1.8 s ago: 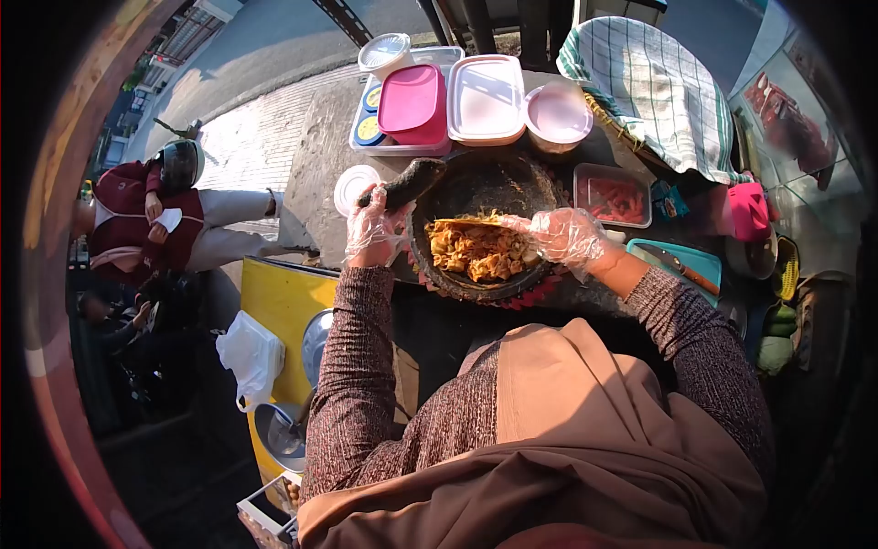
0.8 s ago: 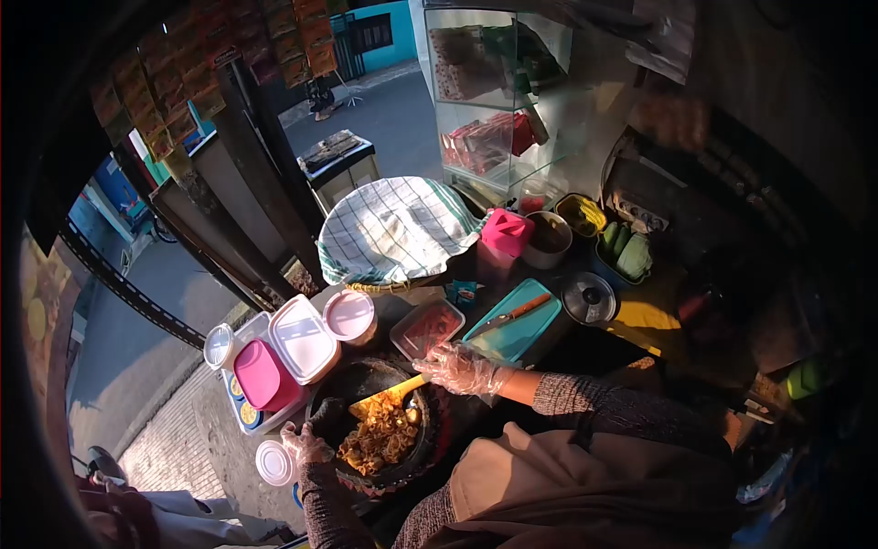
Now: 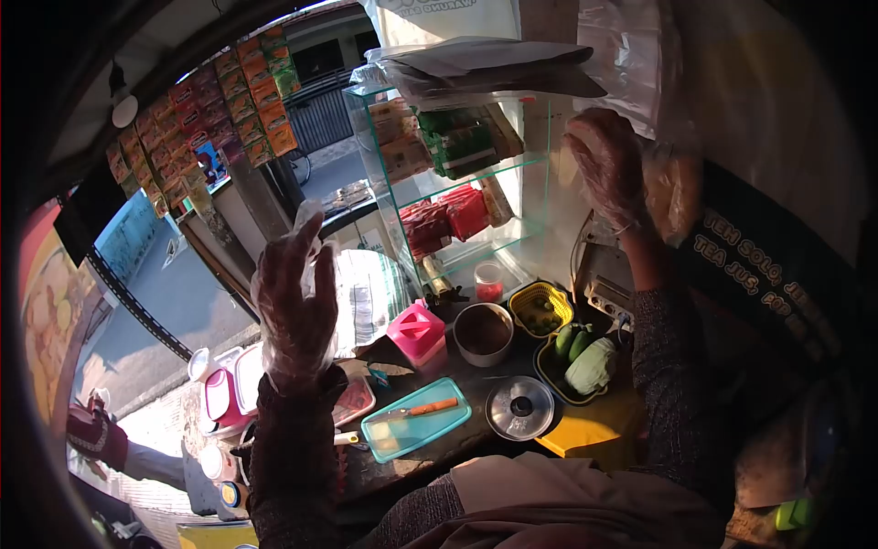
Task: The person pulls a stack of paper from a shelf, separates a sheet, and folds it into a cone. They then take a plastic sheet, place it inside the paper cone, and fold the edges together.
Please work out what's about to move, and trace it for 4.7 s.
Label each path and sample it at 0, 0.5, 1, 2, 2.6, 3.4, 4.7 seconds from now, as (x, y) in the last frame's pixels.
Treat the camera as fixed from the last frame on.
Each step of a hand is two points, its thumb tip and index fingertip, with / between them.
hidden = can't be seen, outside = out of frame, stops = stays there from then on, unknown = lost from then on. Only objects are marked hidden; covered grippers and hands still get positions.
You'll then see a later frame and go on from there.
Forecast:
brown paper sheet: hidden hidden hidden (544, 64) (556, 52) (601, 16) (709, 293)
left hand: (320, 248)/(319, 210) (469, 81)/(472, 43) (450, 46)/(443, 43) (477, 74)/(451, 48) (453, 40)/(447, 39) (445, 39)/(441, 40) (462, 81)/(459, 67)
right hand: (569, 139)/(574, 121) (551, 87)/(556, 78) (549, 83)/(548, 79) (553, 52)/(546, 41) (596, 35)/(590, 26) (628, 34)/(634, 29) (817, 242)/(817, 229)

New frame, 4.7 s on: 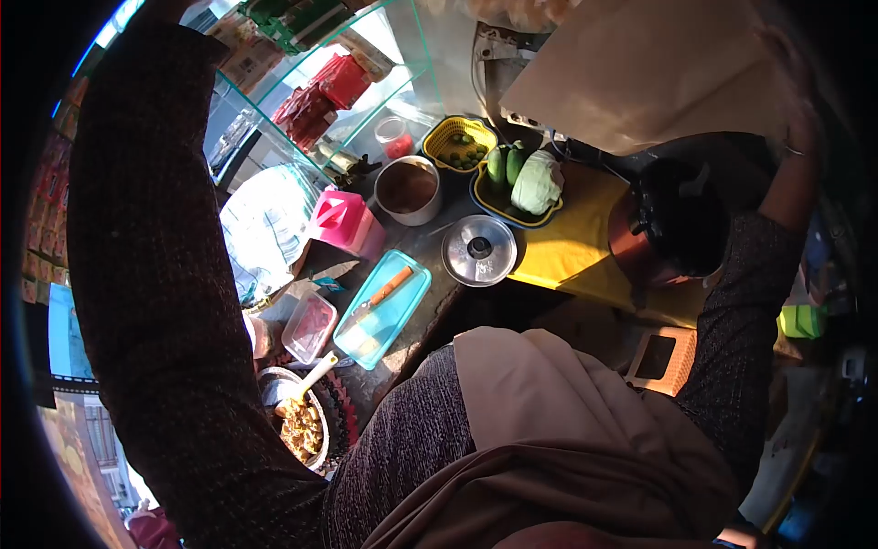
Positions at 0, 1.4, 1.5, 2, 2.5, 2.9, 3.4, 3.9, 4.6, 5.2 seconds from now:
large metal pot lid: hidden outside outside outside (332, 548) (281, 519) (272, 444) (280, 421) (255, 433) (198, 459)
brown paper sheet: (645, 75) (522, 152) (521, 154) (529, 131) (521, 140) (531, 128) (535, 139) (517, 169) stops
left hand: outside (278, 436)/(266, 434) (314, 486)/(303, 489) outside outside (274, 522)/(269, 523) (267, 427)/(258, 425) (273, 416)/(254, 415) outside outside
right hand: (765, 31)/(760, 21) (481, 221)/(467, 192) (481, 213)/(465, 181) (501, 184)/(487, 160) (506, 192)/(498, 165) (525, 183)/(516, 161) (531, 184)/(519, 158) (420, 140)/(408, 123) outside outside

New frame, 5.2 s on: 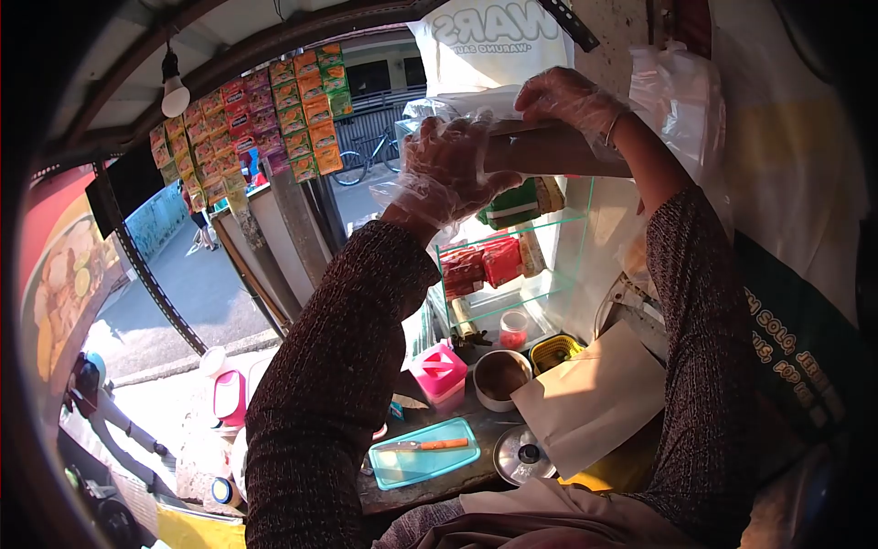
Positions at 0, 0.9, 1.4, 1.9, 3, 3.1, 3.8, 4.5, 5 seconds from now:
left hand: (510, 176)/(490, 125) (512, 186)/(505, 123) (506, 192)/(502, 128) stops

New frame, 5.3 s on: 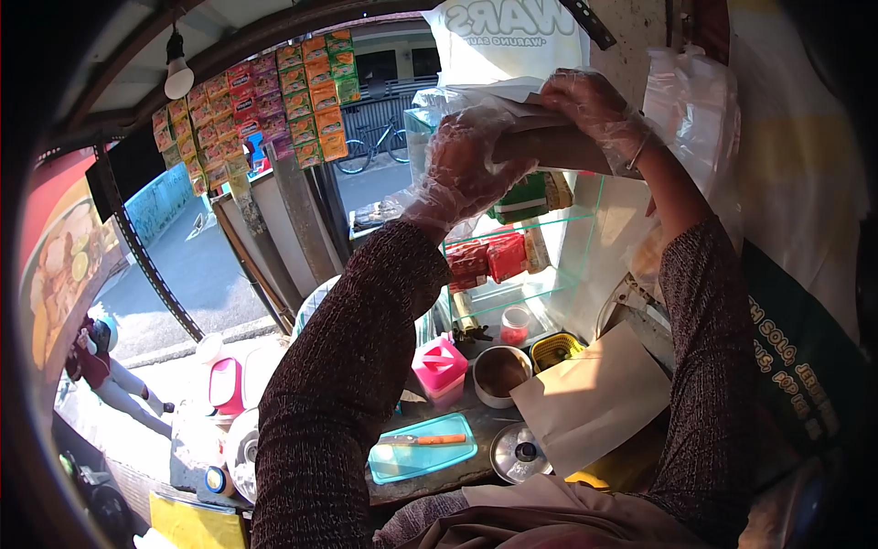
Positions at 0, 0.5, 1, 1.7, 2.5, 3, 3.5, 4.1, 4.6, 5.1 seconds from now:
white paper sheet: (501, 99) (526, 107) (524, 108) (516, 107) (514, 108) (513, 108) (514, 107) (515, 105) (536, 101) (558, 82)
stack of wrapping paper: (538, 140) (537, 154) (543, 153) (544, 154) (544, 154) (544, 153) (544, 153) (545, 153) (552, 151) (581, 150)
left hand: (533, 163)/(517, 122) (502, 115)/(495, 126) (522, 145)/(524, 142) (525, 139)/(524, 143) (533, 131)/(531, 138) (534, 129)/(531, 138) (530, 131)/(528, 142) (534, 128)/(529, 135) (530, 125)/(523, 136) (528, 105)/(479, 76)
right hand: (544, 96)/(546, 91) (560, 136)/(555, 124) (554, 126)/(548, 116) (559, 138)/(551, 119) (563, 134)/(558, 122) (567, 133)/(560, 119) (565, 128)/(560, 121) (565, 126)/(561, 121) (579, 89)/(579, 88) (597, 38)/(593, 32)

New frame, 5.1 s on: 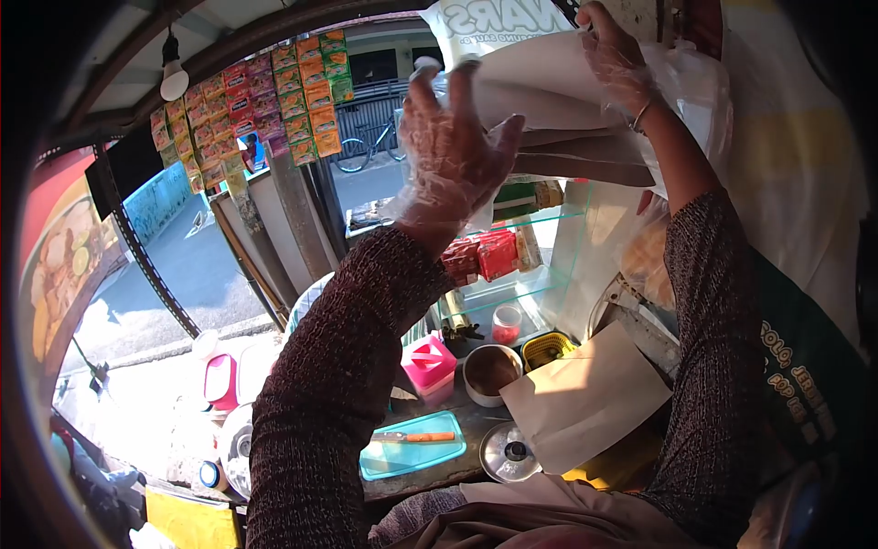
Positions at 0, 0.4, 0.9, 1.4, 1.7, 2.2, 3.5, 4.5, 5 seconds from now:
white paper sheet: (542, 78) (553, 41) (597, 50) (616, 54) (639, 65) (753, 159) (396, 511) outside (468, 502)
left hand: (503, 101)/(454, 74) (605, 133)/(597, 101) (632, 114)/(607, 106) (602, 103)/(586, 98) (589, 110)/(577, 90) (686, 174)/(625, 162) (308, 441)/(328, 425) (429, 429)/(481, 440) (388, 490)/(363, 414)
right hand: (580, 33)/(577, 27) (600, 18)/outside (633, 36)/(622, 22) (666, 32)/(656, 19) (730, 31)/(721, 17) unknown

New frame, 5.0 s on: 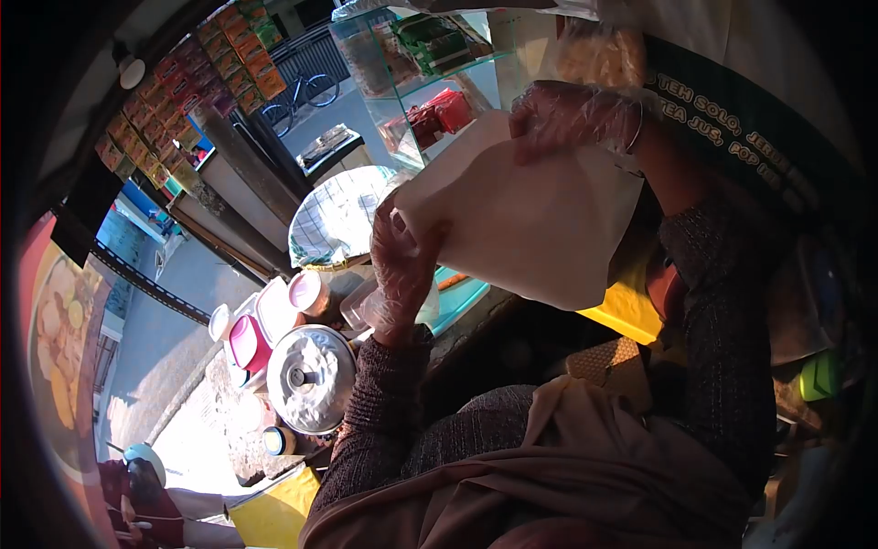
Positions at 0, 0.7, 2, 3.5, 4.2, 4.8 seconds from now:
white paper sheet: (521, 213) (461, 206) (475, 283) (456, 278) (433, 268) (436, 261)
left hand: (453, 222)/(405, 180) (344, 233)/(365, 214) (422, 223)/(439, 170) (318, 277)/(293, 256) (311, 281)/(283, 266) (317, 284)/(290, 270)
right hand: (528, 159)/(529, 147) (550, 191)/(538, 176) (529, 198)/(526, 190) (532, 223)/(538, 161) (517, 227)/(542, 164) (513, 236)/(541, 160)

